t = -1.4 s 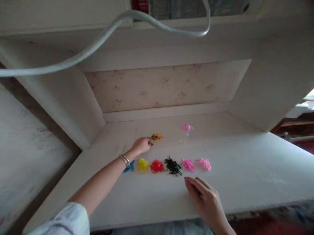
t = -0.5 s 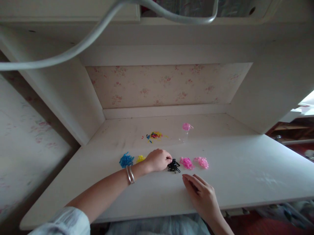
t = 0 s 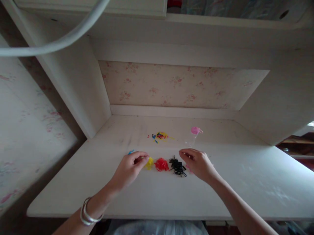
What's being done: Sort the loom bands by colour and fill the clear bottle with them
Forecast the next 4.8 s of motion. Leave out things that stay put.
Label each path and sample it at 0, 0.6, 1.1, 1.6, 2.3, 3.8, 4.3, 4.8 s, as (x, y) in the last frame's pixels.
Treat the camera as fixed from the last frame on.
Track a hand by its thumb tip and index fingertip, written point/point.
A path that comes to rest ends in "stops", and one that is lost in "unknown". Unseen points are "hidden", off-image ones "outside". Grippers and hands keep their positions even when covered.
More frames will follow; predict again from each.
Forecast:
yellow loom band: (171, 138) (171, 138) (165, 142) (146, 156) hidden hidden hidden hidden
left hand: (148, 158)/(149, 159) (125, 177)/(128, 176) (125, 177)/(129, 176) (127, 177)/(129, 175) (153, 148)/(153, 149) (143, 157)/(145, 158) (139, 153)/(141, 155) (139, 152)/(140, 155)
right hand: (182, 153)/(179, 155) (174, 138)/(174, 140) (167, 142)/(166, 144) (149, 155)/(150, 159) (184, 176)/(180, 173) (168, 152)/(166, 154) (159, 144)/(159, 145) (159, 144)/(159, 146)

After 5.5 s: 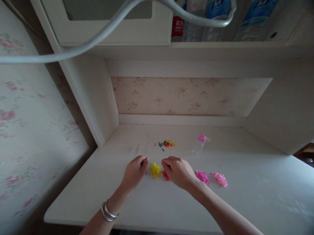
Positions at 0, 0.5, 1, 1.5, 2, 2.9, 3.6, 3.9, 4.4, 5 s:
yellow loom band: hidden hidden (173, 147) (170, 149) (156, 168) hidden hidden hidden hidden hidden
left hand: (147, 159)/(148, 163) (167, 150)/(167, 151) (174, 150)/(173, 152) (170, 151)/(169, 152) (154, 168)/(156, 171) (144, 156)/(147, 156) (147, 157)/(149, 157) (162, 155)/(162, 157) (169, 147)/(169, 147) (167, 146)/(168, 147)
right hand: (165, 164)/(165, 171) (207, 192)/(204, 189) (206, 192)/(201, 192) (201, 187)/(196, 187) (176, 150)/(175, 149) (166, 156)/(166, 161) (181, 166)/(178, 170) (210, 188)/(208, 186) (214, 190)/(210, 187) (212, 191)/(209, 189)

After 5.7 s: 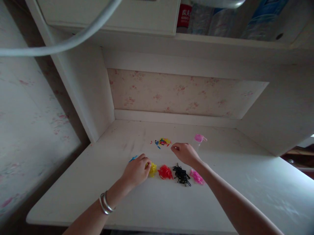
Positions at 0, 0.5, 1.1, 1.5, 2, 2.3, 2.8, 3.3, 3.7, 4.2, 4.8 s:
yellow loom band: hidden (160, 143) (161, 143) (166, 146) (160, 152) (152, 163) hidden hidden hidden hidden hidden
left hand: (150, 164)/(150, 166) (143, 159)/(144, 160) (143, 159)/(144, 161) (143, 160)/(144, 162) (142, 158)/(143, 159) (140, 157)/(142, 159) (148, 157)/(149, 159) (163, 144)/(162, 145) (163, 144)/(162, 145) (156, 154)/(156, 156) (144, 156)/(144, 156)
right hand: (173, 147)/(172, 150) (160, 144)/(161, 146) (162, 143)/(163, 145) (167, 146)/(167, 148) (163, 152)/(162, 156) (155, 163)/(155, 167) (183, 182)/(178, 183) (204, 193)/(200, 188) (206, 193)/(201, 188) (197, 188)/(191, 187) (176, 155)/(172, 156)

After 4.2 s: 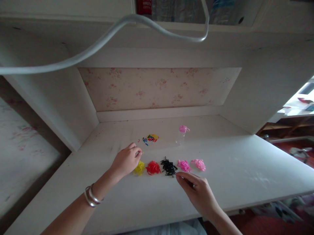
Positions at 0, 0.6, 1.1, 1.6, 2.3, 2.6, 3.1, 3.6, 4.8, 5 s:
pink loom band: hidden hidden (153, 143) (168, 144) (200, 161) hidden hidden hidden hidden hidden
left hand: (140, 152)/(140, 154) (126, 156)/(128, 157) (125, 157)/(127, 157) (127, 157)/(129, 158) (138, 150)/(139, 151) (147, 145)/(148, 146) (156, 142)/(155, 143) (154, 142)/(155, 143) (129, 155)/(131, 156) (128, 156)/(130, 156)
right hand: (179, 177)/(176, 177) (160, 149)/(157, 151) (154, 144)/(155, 145) (171, 145)/(171, 148) (204, 161)/(202, 166) (209, 162)/(207, 162) (216, 167)/(215, 165) (216, 169)/(214, 166) (139, 143)/(142, 143) (138, 142)/(141, 142)

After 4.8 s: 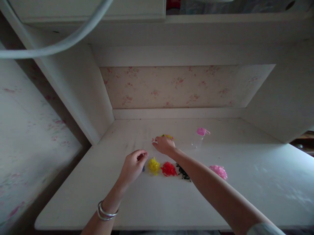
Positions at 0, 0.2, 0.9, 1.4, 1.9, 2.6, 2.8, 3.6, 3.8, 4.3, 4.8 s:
red loom band: (153, 140) (152, 140) (158, 148) (170, 166) hidden hidden hidden hidden hidden hidden hidden
red loom band: hidden hidden hidden hidden hidden (162, 141) (162, 140) (162, 141) (163, 142) (172, 169) hidden
left hand: (147, 154)/(148, 155) (146, 155)/(147, 155) (147, 156)/(149, 157) (154, 156)/(155, 157) (163, 141)/(163, 142) (162, 139)/(163, 140) (163, 141)/(163, 141) (164, 140)/(163, 142) (165, 141)/(163, 144) (172, 170)/(169, 173) (153, 158)/(154, 163)
right hand: (155, 143)/(157, 142) (153, 142)/(155, 141) (160, 147)/(160, 149) (174, 165)/(176, 171) (189, 181)/(184, 184) (198, 190)/(193, 187) (196, 190)/(192, 188) (195, 191)/(191, 189) (195, 190)/(191, 189) (193, 191)/(190, 191) (174, 149)/(171, 151)

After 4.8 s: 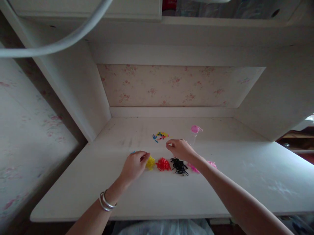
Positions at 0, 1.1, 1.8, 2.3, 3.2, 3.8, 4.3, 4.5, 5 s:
red loom band: hidden hidden hidden (166, 137) (168, 141) (165, 160) hidden hidden hidden
left hand: (149, 153)/(149, 158) (148, 153)/(149, 159) (162, 144)/(161, 145) (166, 137)/(166, 138) (170, 142)/(169, 143) (165, 160)/(166, 161) (144, 155)/(146, 156) stops
right hand: (169, 145)/(166, 147) (165, 157)/(163, 162) (199, 180)/(194, 177) (201, 179)/(196, 177) (200, 178)/(195, 176) (179, 143)/(176, 146) (165, 137)/(166, 138) (165, 137)/(165, 138) (164, 137)/(164, 137)

